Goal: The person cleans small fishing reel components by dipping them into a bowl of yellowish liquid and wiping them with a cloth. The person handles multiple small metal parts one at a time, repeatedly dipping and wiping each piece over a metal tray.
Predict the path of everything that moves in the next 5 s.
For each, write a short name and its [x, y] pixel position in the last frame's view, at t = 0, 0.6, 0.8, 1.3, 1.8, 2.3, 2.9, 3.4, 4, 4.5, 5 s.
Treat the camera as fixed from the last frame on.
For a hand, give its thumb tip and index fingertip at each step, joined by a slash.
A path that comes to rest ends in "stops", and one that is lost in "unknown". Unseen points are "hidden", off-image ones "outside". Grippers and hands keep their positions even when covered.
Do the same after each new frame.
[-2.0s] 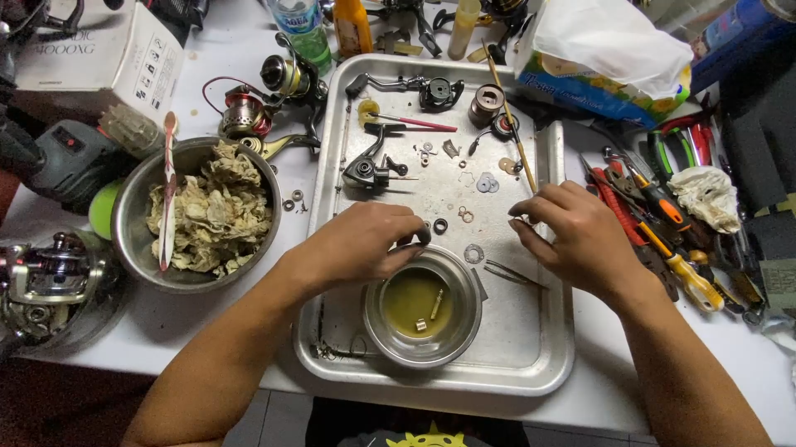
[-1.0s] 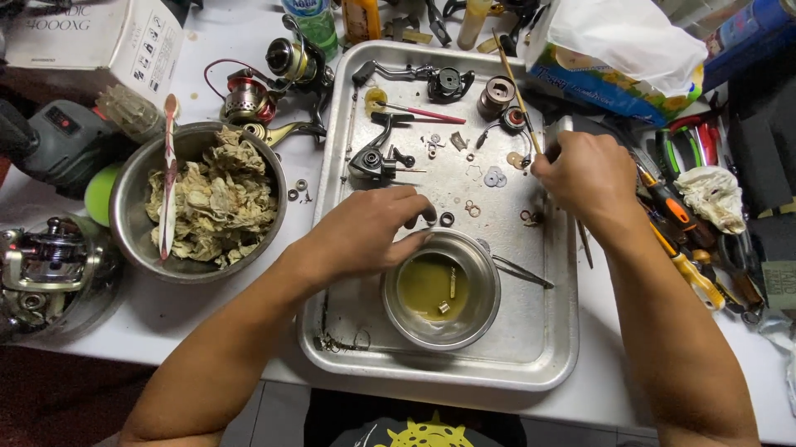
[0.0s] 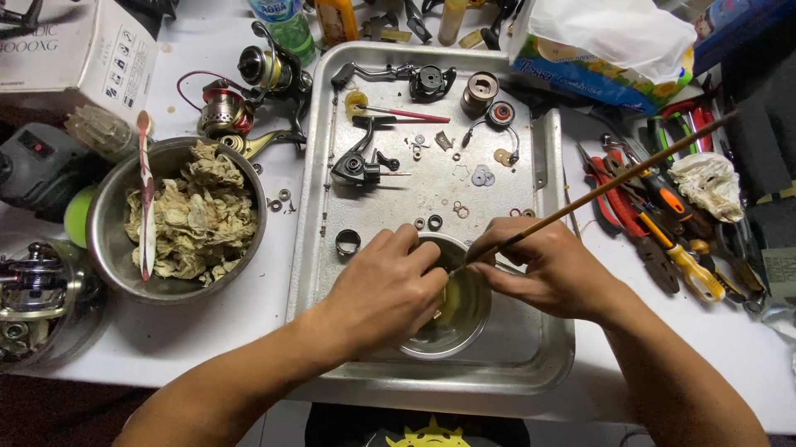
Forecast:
long wooden-handled paintbrush: [591, 195] [535, 109] [528, 105] [539, 114] [546, 121] stops
flat metal washer: [471, 250] [471, 250] [471, 250] [471, 250] [467, 253] [457, 248] [420, 256] [398, 290] hidden hidden [405, 285]
left hand: [441, 290]/[432, 282] [416, 254]/[429, 246] [411, 255]/[416, 252] [396, 264]/[401, 255] [389, 251]/[389, 243] [446, 252]/[429, 247] [411, 257]/[399, 257] [386, 297]/[389, 276] [360, 283]/[378, 243] [359, 285]/[377, 244] [374, 310]/[377, 279]
right hand: [468, 261]/[463, 257] [529, 188]/[549, 193] [546, 169]/[561, 170] [517, 190]/[524, 172] [476, 260]/[476, 234] [458, 236]/[451, 226] [474, 269]/[471, 247] [465, 256]/[462, 233] [394, 295]/[393, 286] [398, 292]/[395, 281] [411, 281]/[412, 274]

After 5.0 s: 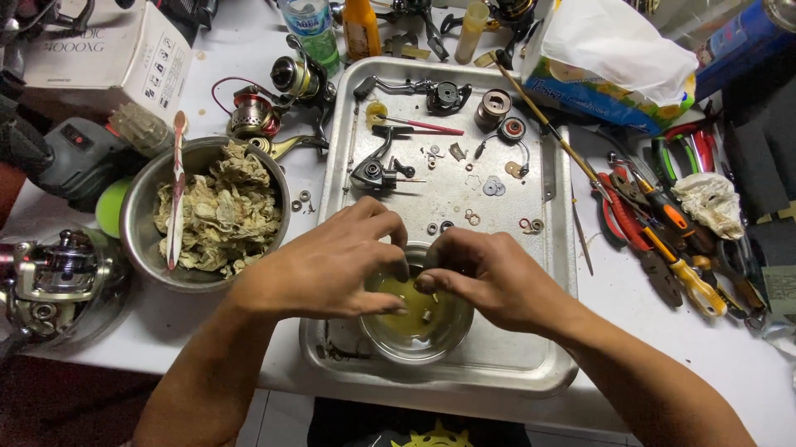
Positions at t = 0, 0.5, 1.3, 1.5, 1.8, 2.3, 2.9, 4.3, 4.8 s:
left hand: [390, 307]/[393, 278] [413, 280]/[405, 286] [410, 285]/[398, 288] [407, 279]/[396, 292] [409, 274]/[395, 290] [407, 273]/[395, 288] [407, 277]/[391, 276] [403, 304]/[403, 289] [376, 256]/[409, 265]
right hand: [427, 279]/[428, 273] [419, 296]/[420, 289] [424, 286]/[423, 289] [430, 281]/[424, 291] [431, 279]/[425, 275] [426, 288]/[417, 262] [432, 274]/[430, 268] [421, 295]/[429, 288] [414, 298]/[405, 295]

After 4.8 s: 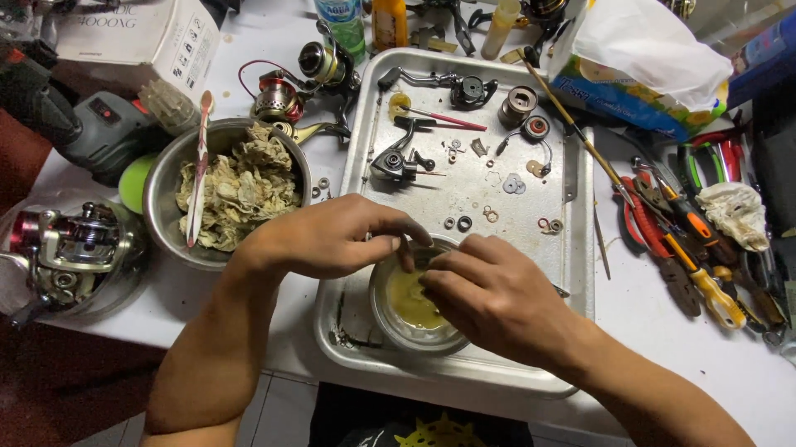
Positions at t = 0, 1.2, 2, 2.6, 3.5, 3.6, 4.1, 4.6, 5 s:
crumpled white cloth: [734, 215] [734, 215] [766, 174] [446, 239] [463, 233] [468, 236] [452, 241] [444, 252] [470, 259]
left hand: [398, 242]/[430, 253] [418, 274]/[423, 273] [408, 173]/[467, 214] [453, 246]/[447, 260] [462, 227]/[452, 254] [455, 227]/[451, 246] [431, 239]/[448, 245] [427, 235]/[436, 254] [458, 242]/[457, 238]
right hand: [434, 285]/[425, 283] [476, 289]/[471, 276] [790, 165]/[792, 149] [450, 275]/[467, 221] [473, 245]/[467, 218] [478, 241]/[471, 214] [454, 253]/[459, 239] [457, 254]/[455, 251] [481, 255]/[476, 243]

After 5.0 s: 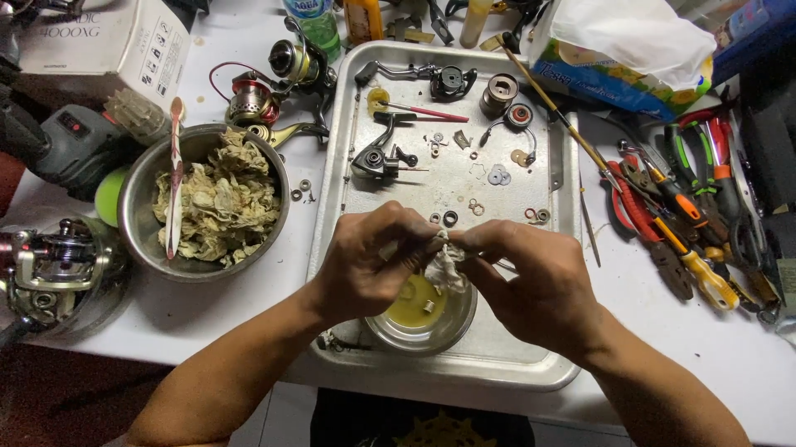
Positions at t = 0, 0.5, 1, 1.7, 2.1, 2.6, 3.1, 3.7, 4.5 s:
flat metal washer: hidden hidden hidden [407, 293] [412, 282] [421, 285] [427, 279] [432, 273] [432, 271]
crumpled white cloth: [445, 261] [540, 337] stops
small dark sandpaper strip: [478, 275] [478, 275] [485, 283] [482, 282] [473, 277] [471, 268] [462, 260] [455, 265] [429, 275]
left hand: [435, 242]/[433, 238] [409, 283]/[412, 255] [401, 296]/[400, 275] [393, 298]/[402, 275] [406, 295]/[410, 281] [420, 288]/[434, 268] [423, 282]/[437, 261] [426, 274]/[439, 257] [432, 265]/[420, 267]
right hand: [460, 253]/[453, 242] [546, 342]/[539, 328] [493, 283]/[490, 264] [498, 280]/[483, 264] [484, 271]/[478, 259] [492, 257]/[495, 244] [489, 251]/[488, 222] [489, 259]/[482, 254] [454, 292]/[449, 267]

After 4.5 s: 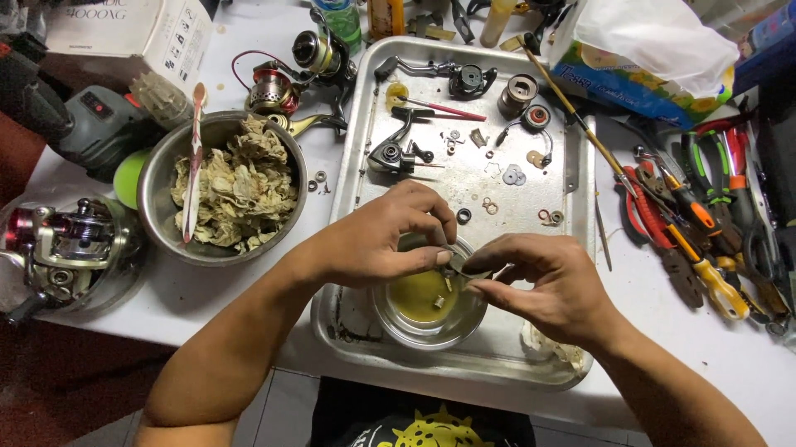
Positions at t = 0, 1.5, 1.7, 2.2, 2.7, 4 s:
flat metal washer: [449, 264] [453, 259] [451, 264] [460, 243] [454, 237] [464, 217]
small dark sandpaper strip: [459, 263] [456, 251] [452, 242] [459, 220] [459, 227] [469, 207]
left hand: [448, 258]/[435, 261] [446, 260]/[440, 266] [447, 261]/[445, 267] [460, 246]/[454, 251] [450, 234]/[446, 245] [459, 212]/[457, 209]
right hand: [469, 286]/[465, 262] [464, 257]/[467, 272] [455, 246]/[466, 270] [462, 224]/[467, 252] [458, 228]/[458, 246] [473, 208]/[471, 224]

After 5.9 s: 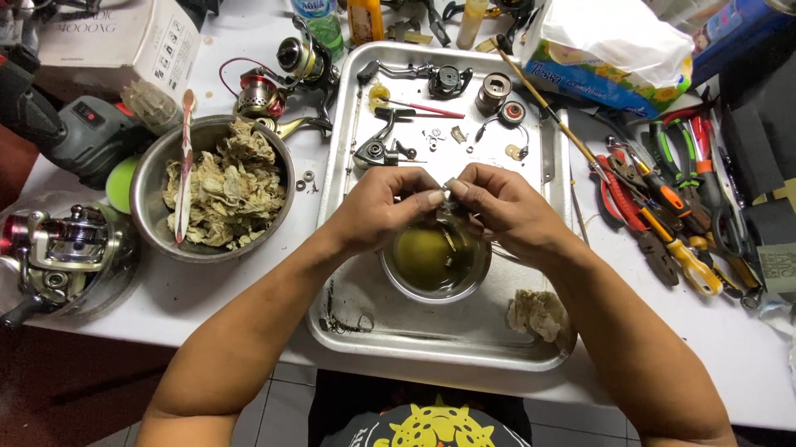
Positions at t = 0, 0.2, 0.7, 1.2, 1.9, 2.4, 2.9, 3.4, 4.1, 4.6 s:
small dark sandpaper strip: [450, 185] [446, 184] [452, 188] [451, 190] [446, 200] [452, 189] [446, 195] [438, 201] [458, 181] [443, 194]
left hand: [445, 196]/[450, 206] [443, 198]/[447, 205] [441, 189]/[443, 199] [442, 193]/[445, 204] [440, 198]/[439, 214] [442, 200]/[442, 206] [441, 202]/[439, 211] [443, 217]/[435, 222] [446, 198]/[439, 211] [449, 215]/[445, 227]
right hand: [454, 184]/[456, 204] [450, 183]/[458, 206] [455, 188]/[456, 201] [452, 192]/[451, 203] [449, 205]/[449, 212] [448, 190]/[450, 208] [450, 192]/[452, 208] [440, 201]/[445, 211] [463, 184]/[451, 170] [446, 198]/[451, 214]

